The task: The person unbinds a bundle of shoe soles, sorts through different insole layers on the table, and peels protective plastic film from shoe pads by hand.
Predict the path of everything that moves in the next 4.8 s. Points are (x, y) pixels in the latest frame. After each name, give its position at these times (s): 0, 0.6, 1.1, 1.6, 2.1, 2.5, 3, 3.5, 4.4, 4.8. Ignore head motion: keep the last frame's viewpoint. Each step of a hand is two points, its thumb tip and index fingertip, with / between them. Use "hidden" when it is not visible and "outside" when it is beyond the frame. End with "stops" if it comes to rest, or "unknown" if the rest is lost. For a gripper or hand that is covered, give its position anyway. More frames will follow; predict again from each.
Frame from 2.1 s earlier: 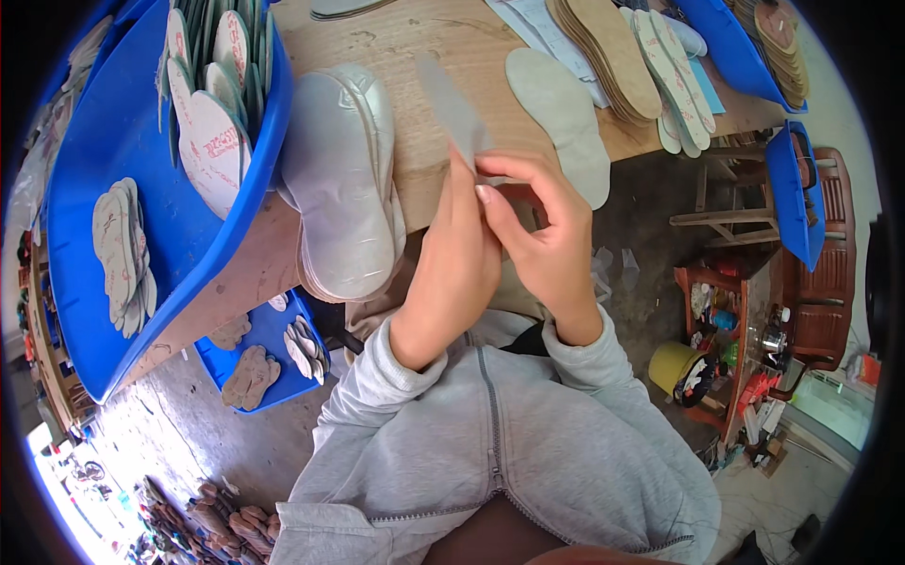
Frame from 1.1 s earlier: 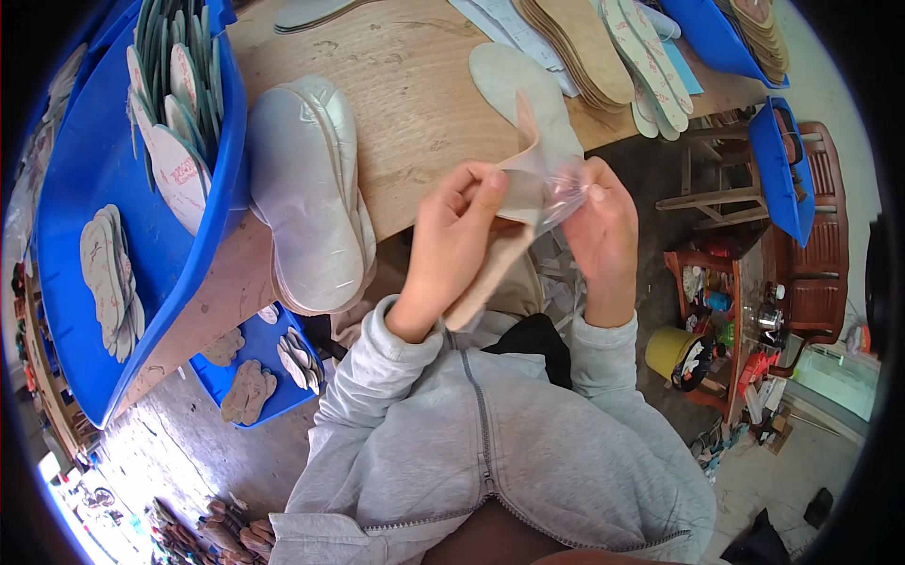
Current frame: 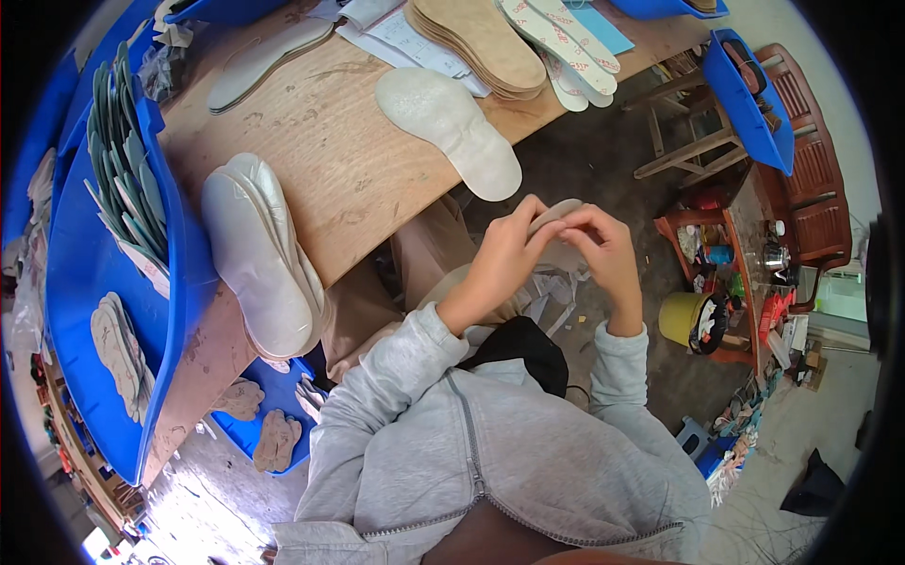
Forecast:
pale grey insole with tan back: (556, 220) (523, 240) (429, 201) (350, 184) stops
pale grey insole with tan back: (257, 261) (257, 261) (257, 261) (257, 261) (259, 266) (273, 276) (397, 169) (511, 281) (531, 267) (542, 257)
clear plastic film: (568, 254) (611, 311) hidden hidden hidden hidden hidden hidden hidden hidden
left hand: (561, 227)/(545, 217) (525, 218)/(514, 214) (367, 140)/(341, 118) (235, 329)/(229, 322) (314, 358)/(324, 372) (281, 351)/(326, 321) (250, 330)/(254, 312) (520, 347)/(527, 312) (554, 321)/(543, 305) (552, 315)/(543, 301)
right hand: (566, 233)/(563, 214) (632, 284)/(653, 286) (467, 270)/(443, 213) (367, 228)/(348, 179) (326, 337)/(300, 324) (334, 296)/(321, 310) (469, 92)/(453, 79) (585, 265)/(575, 253) (567, 295)/(560, 291) (564, 299)/(562, 299)

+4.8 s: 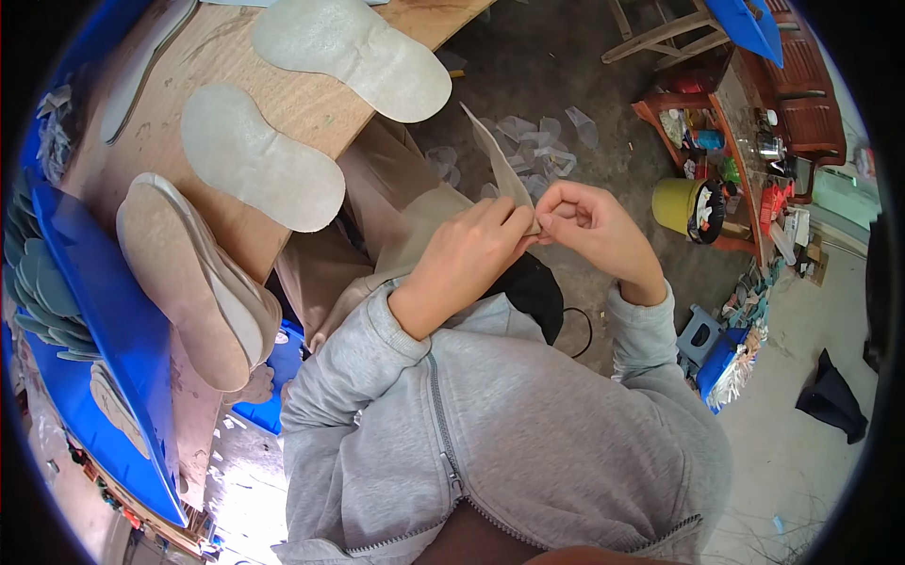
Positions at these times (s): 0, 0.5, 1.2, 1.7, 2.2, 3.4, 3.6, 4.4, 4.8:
pale grey insole with tan back: (505, 177) (494, 179) (491, 188) (494, 190) (481, 210) (340, 37) (333, 45) stops
pale grey insole with tan back: (181, 285) (181, 285) (181, 285) (181, 285) (181, 285) (181, 285) (181, 285) (203, 323) (426, 277)
left hand: (530, 243)/(516, 228) (532, 243)/(518, 230) (511, 194)/(512, 201) (530, 192)/(533, 199) (465, 229)/(481, 231) (454, 93)/(486, 109) (479, 149)/(502, 165) (344, 416)/(340, 395) (446, 270)/(420, 207)
right hand: (542, 223)/(539, 222) (538, 222)/(537, 222) (529, 191)/(524, 197) (510, 189)/(517, 188) (677, 168)/(685, 164) outside (255, 0)/outside (161, 250)/(162, 235) (402, 213)/(366, 135)

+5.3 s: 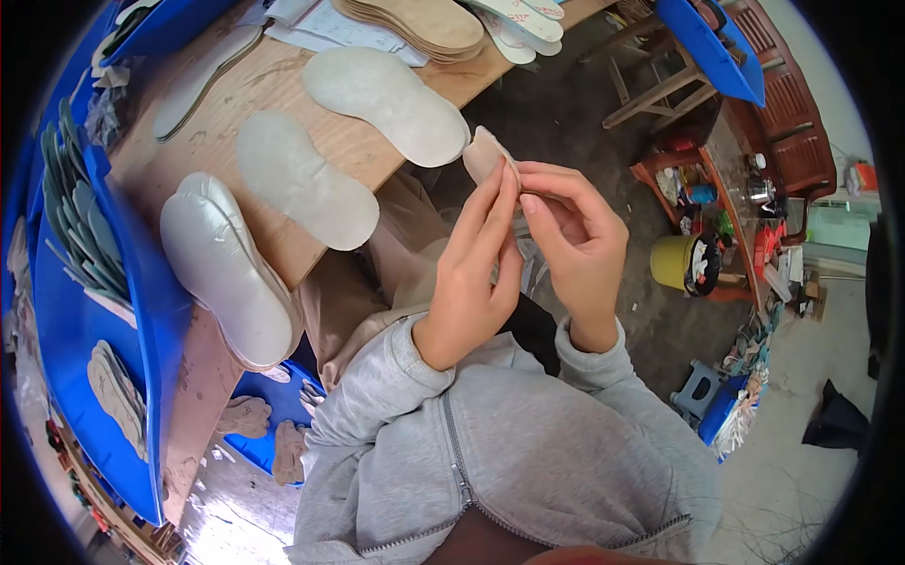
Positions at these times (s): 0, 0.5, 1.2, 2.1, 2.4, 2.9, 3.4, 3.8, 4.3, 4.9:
pale grey insole with tan back: (489, 158) (494, 173) (478, 195) (507, 242) (515, 216) (508, 172) (296, 173) stops
pale grey insole with tan back: (226, 277) (226, 277) (226, 277) (226, 277) (226, 277) (226, 277) (226, 277) (226, 277) (232, 276) (303, 341)
left hand: (507, 234)/(515, 171) (514, 253)/(535, 188) (499, 223)/(498, 211) (472, 232)/(489, 238) (510, 221)/(524, 221) (513, 301)/(519, 280) (368, 228)/(413, 225) (388, 269)/(429, 289) (284, 374)/(318, 364) (263, 345)/(261, 307)
right hand: (528, 198)/(525, 178) (546, 182)/(537, 172) (517, 198)/(512, 201) (629, 236)/(637, 235) (628, 218)/(644, 230) (567, 87)/(533, 74) (258, 122)/(253, 105) (253, 197)/(234, 177) (305, 337)/(278, 327) (420, 384)/(410, 388)

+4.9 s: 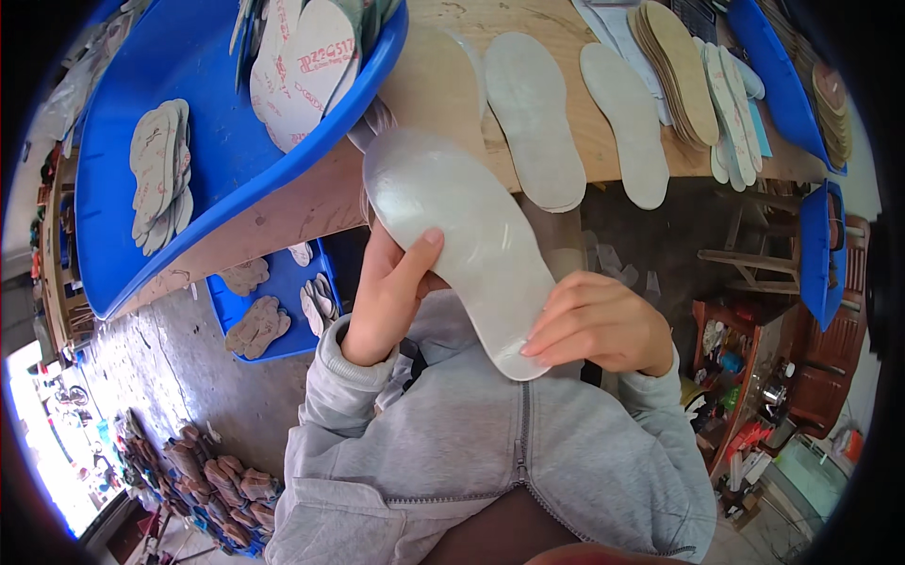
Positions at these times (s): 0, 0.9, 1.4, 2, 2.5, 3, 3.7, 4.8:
pale grey insole with tan back: (470, 251) (675, 211) (683, 221) (681, 226) (682, 226) (681, 224) (656, 276) (654, 244)
left hand: (427, 225)/(431, 190) (642, 249)/(667, 200) (647, 275)/(676, 196) (646, 277)/(675, 210) (645, 278)/(676, 212) (646, 275)/(669, 215) (658, 227)/(658, 228) (643, 239)/(644, 235)
right hand: (564, 359)/(553, 357) (657, 249)/(674, 237) (671, 261)/(682, 249) (675, 267)/(677, 258) (673, 267)/(678, 258) (672, 262)/(677, 256) (681, 247)/(672, 240) (660, 247)/(666, 244)

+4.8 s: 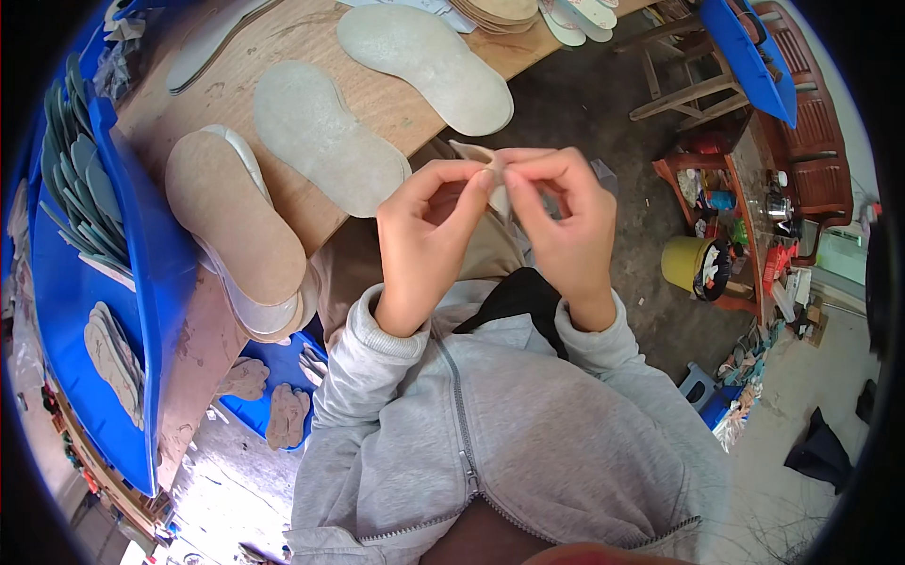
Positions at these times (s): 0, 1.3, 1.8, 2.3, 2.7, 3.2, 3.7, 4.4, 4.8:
pale grey insole with tan back: (492, 184) (562, 180) (441, 47) (433, 62) (425, 64) stops
pale grey insole with tan back: (235, 216) (235, 216) (235, 216) (235, 216) (235, 216) (313, 167) (555, 219) (530, 198) (472, 173)
clear plastic film: (512, 212) (623, 217) hidden hidden hidden hidden hidden hidden hidden
left hand: (484, 182)/(488, 174) (575, 223)/(549, 204) outside outside (400, 291)/(392, 258) (319, 280)/(252, 242) (508, 280)/(507, 212) (523, 236)/(532, 182) (480, 225)/(469, 184)
right hand: (511, 177)/(517, 168) (635, 198)/(647, 135) (481, 108)/(476, 73) (480, 91)/(496, 47) (284, 239)/(238, 214) (410, 2)/outside (596, 126)/(579, 87) (556, 226)/(556, 207) (509, 221)/(500, 206)

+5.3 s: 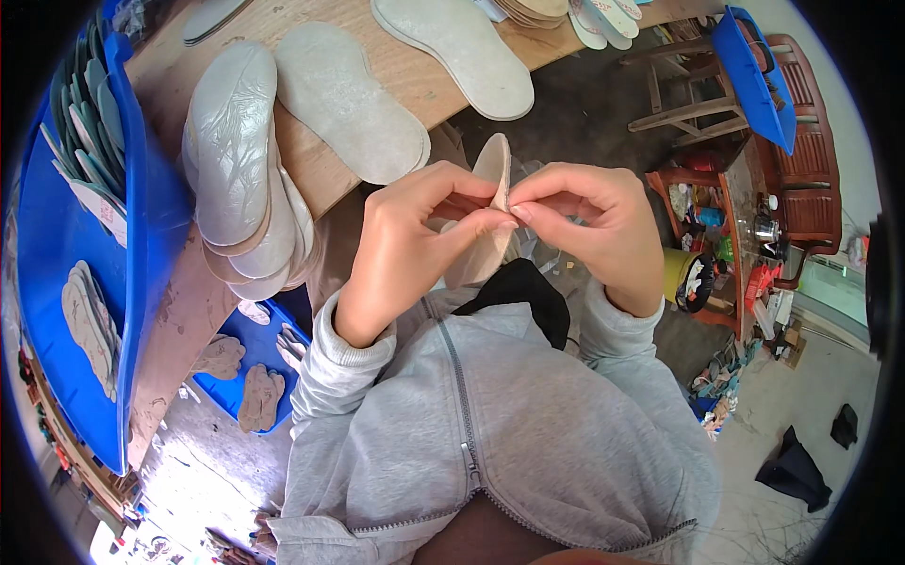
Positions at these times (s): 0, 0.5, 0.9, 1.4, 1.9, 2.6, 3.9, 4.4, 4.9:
pale grey insole with tan back: (489, 205) (499, 204) (493, 164) (557, 145) (551, 187) (351, 104) (336, 92) stops
pale grey insole with tan back: (233, 144) (233, 144) (233, 144) (233, 144) (233, 144) (233, 144) (232, 174) (242, 171) (574, 112)
clear plastic film: hidden hidden (520, 151) (597, 242) hidden hidden hidden hidden hidden
left hand: (498, 217)/(488, 191) (504, 212)/(497, 203) (493, 172)/(487, 165) (550, 110)/(535, 149) (589, 133)/(557, 143) (299, 21)/(288, 28) (248, 290)/(276, 273) (243, 208)/(248, 165) (390, 246)/(386, 174)
right hand: (527, 216)/(517, 207) (516, 199)/(516, 191) (523, 159)/(514, 169) (610, 231)/(613, 236) (579, 193)/(562, 115) (380, 118)/(381, 79) (305, 197)/(289, 194) (331, 186)/(302, 186) (696, 130)/(697, 93)

